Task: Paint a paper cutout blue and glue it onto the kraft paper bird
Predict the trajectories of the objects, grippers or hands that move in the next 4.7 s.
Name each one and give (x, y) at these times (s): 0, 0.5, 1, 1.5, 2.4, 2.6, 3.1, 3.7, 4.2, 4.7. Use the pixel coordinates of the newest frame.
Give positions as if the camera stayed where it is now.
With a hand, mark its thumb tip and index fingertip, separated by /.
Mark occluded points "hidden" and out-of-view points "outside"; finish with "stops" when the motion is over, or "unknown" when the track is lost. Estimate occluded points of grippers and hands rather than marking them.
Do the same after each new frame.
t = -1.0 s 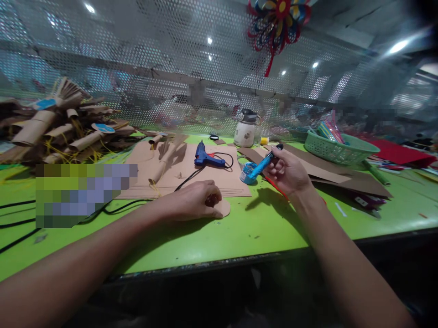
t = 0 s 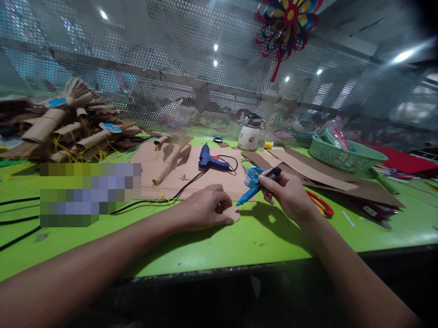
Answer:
blue paint pen with black end: (258, 187) (253, 190) stops
right hand: (261, 180)/(260, 181) (254, 183)/(256, 186) (251, 187)/(254, 188) (249, 188)/(251, 189) (250, 185)/(255, 190) (250, 185)/(255, 189) (250, 185)/(254, 190) (251, 185)/(255, 189) (250, 187)/(255, 191) (250, 188)/(256, 193)

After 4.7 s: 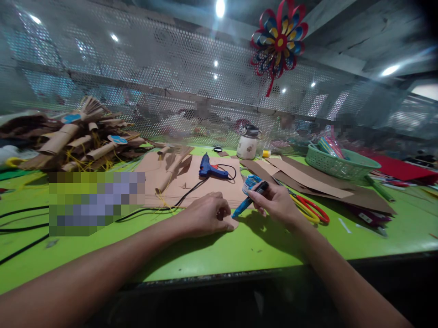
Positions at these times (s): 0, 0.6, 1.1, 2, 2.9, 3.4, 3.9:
left hand: (234, 228)/(229, 218) (235, 228)/(228, 218) (235, 229)/(229, 218) (235, 228)/(228, 219) (220, 240)/(228, 230) (215, 244)/(232, 230) (202, 220)/(200, 225)

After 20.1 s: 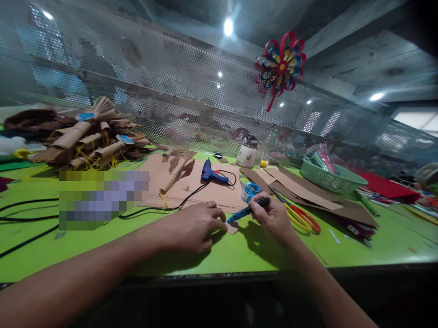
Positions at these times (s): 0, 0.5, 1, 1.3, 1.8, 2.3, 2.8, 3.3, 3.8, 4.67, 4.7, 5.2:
blue paint pen with black end: (248, 210) (248, 211) (258, 205) (256, 206) (255, 209) (254, 210) (256, 208) (267, 177) (263, 183) (272, 176) stops
right hand: (251, 203)/(252, 208) (251, 203)/(252, 208) (261, 198)/(262, 202) (259, 198)/(260, 202) (258, 200)/(260, 204) (257, 203)/(258, 206) (260, 200)/(261, 203) (269, 169)/(271, 173) (261, 176)/(264, 182) (281, 165)/(281, 174) stops

